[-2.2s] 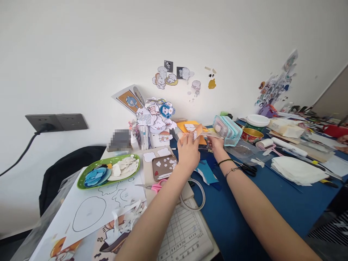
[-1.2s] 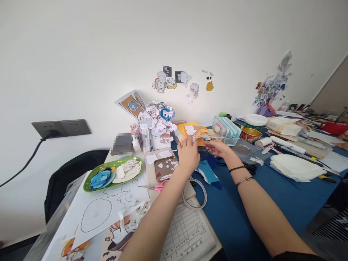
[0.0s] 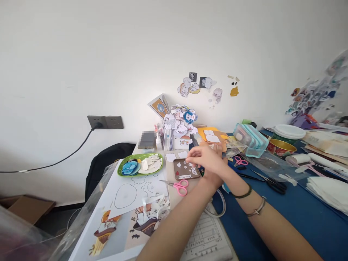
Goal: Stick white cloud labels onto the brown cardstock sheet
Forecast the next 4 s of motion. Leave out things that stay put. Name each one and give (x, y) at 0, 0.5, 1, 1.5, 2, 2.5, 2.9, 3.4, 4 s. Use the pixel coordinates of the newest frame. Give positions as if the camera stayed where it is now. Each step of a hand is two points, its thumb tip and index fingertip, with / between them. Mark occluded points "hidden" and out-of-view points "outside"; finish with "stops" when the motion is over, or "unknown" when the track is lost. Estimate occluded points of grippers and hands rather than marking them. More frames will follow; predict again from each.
orange sheet with a scalloped cut edge: hidden hidden hidden (225, 152) (256, 172) (284, 247) (179, 249) outside (176, 256)
left hand: (227, 160)/(224, 152) (220, 163)/(222, 159) (218, 161)/(217, 149) (219, 162)/(218, 146) (228, 166)/(225, 165) (301, 237)/(263, 175) outside outside outside
right hand: (185, 158)/(188, 160) (173, 161)/(173, 158) (230, 147)/(228, 151) (236, 148)/(234, 148) (287, 176)/(278, 173) outside (256, 215)/(241, 212) (175, 173)/(173, 168) (178, 169)/(179, 169)

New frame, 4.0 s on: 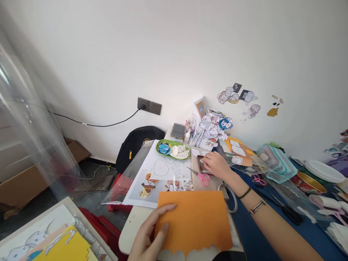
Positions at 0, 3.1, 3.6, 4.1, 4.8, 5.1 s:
orange sheet with a scalloped cut edge: (194, 221) (240, 213) (240, 213) (240, 213) (266, 175) (287, 143)
small oval brown-and-white cutout: hidden (214, 210) (214, 210) (214, 210) (229, 180) (234, 168)
left hand: (169, 220)/(172, 208) outside outside (213, 226)/(210, 222) (277, 189)/(272, 182) (296, 157)/(290, 147)
right hand: (203, 162)/(203, 162) outside unknown

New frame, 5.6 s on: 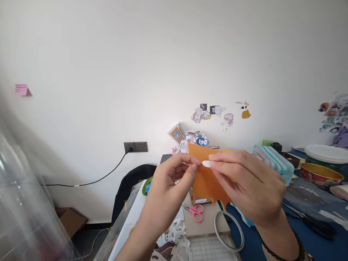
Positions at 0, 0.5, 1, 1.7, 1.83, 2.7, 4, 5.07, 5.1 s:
orange sheet with a scalloped cut edge: (208, 178) (219, 135) (225, 145) (197, 139) (192, 139) (183, 126) (169, 131) (168, 134) (168, 135)
small oval brown-and-white cutout: (207, 164) (209, 166) (199, 173) (238, 142) (235, 143) (210, 151) (197, 164) stops
left hand: (197, 163)/(202, 168) (197, 165)/(193, 150) (199, 166)/(198, 152) (167, 150)/(165, 139) (159, 147)/(157, 137) (199, 159)/(194, 142) (200, 163)/(199, 151) (200, 162)/(195, 150) (200, 162)/(195, 150)
right hand: (216, 168)/(211, 172) (212, 168)/(213, 176) (204, 173)/(209, 184) (241, 144)/(242, 147) (238, 146)/(238, 151) (218, 150)/(217, 155) (203, 163)/(205, 170) stops

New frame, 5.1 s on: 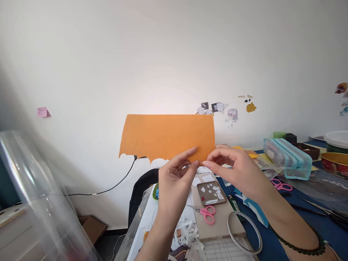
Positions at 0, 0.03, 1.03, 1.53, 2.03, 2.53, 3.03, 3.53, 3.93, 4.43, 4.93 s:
orange sheet with a scalloped cut edge: (169, 137) (168, 137) hidden hidden hidden (155, 138) (153, 140) (210, 181) (219, 198) (219, 203) (219, 203)
small oval brown-and-white cutout: (202, 162) (202, 162) (197, 164) (197, 164) (197, 164) (197, 162) (200, 160) (254, 132) (243, 134) (229, 146) (203, 158)
left hand: (201, 162)/(195, 150) (201, 161)/(196, 150) (198, 162)/(192, 150) (198, 164)/(192, 149) (198, 164)/(192, 149) (196, 162)/(192, 149) (193, 159)/(190, 147) (203, 191)/(212, 191) (211, 208)/(213, 209) (203, 192)/(200, 191) (200, 163)/(206, 171)
right hand: (204, 161)/(208, 168) (204, 161)/(208, 168) (203, 167)/(200, 167) (204, 167)/(202, 167) (203, 166)/(201, 166) (200, 165)/(203, 163) (203, 159)/(207, 162) (254, 131)/(259, 132) (245, 135)/(250, 137) (228, 146)/(233, 148) (213, 162)/(206, 169)

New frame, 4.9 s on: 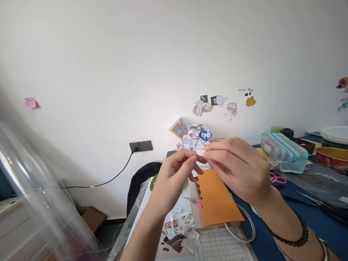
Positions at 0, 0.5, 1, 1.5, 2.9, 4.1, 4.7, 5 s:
small oval brown-and-white cutout: (201, 152) (197, 156) (197, 160) (200, 162) (172, 149) (193, 155) (190, 158) (191, 159)
left hand: (197, 157)/(204, 166) (197, 158)/(199, 166) (198, 163)/(201, 169) (200, 166)/(203, 172) (172, 153)/(172, 158) (198, 164)/(198, 172) (190, 157)/(190, 163) (189, 156)/(190, 162)
right hand: (211, 156)/(204, 163) (209, 158)/(199, 163) (204, 161)/(196, 161) (205, 161)/(196, 165) (180, 198)/(182, 207) (195, 155)/(194, 154) (195, 158)/(192, 157) (197, 157)/(193, 158)

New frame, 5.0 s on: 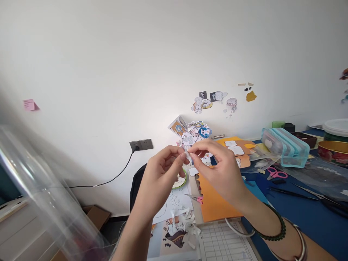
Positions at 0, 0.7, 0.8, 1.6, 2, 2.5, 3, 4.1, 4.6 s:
small oval brown-and-white cutout: (188, 156) (187, 153) (187, 153) (181, 154) (181, 154) (186, 151) hidden hidden (184, 165)
left hand: (186, 154)/(188, 159) (186, 155)/(188, 159) (186, 155)/(188, 159) (181, 157)/(182, 160) (181, 157)/(181, 158) (184, 153)/(180, 151) (183, 156)/(181, 160) (167, 156)/(210, 136) (147, 139)/(184, 127)
right hand: (194, 154)/(190, 155) (193, 155)/(186, 153) (193, 154)/(187, 153) (184, 189)/(180, 199) (181, 185)/(172, 193) (198, 141)/(197, 164) (204, 144)/(209, 157) (184, 172)/(202, 175) (196, 148)/(196, 145)

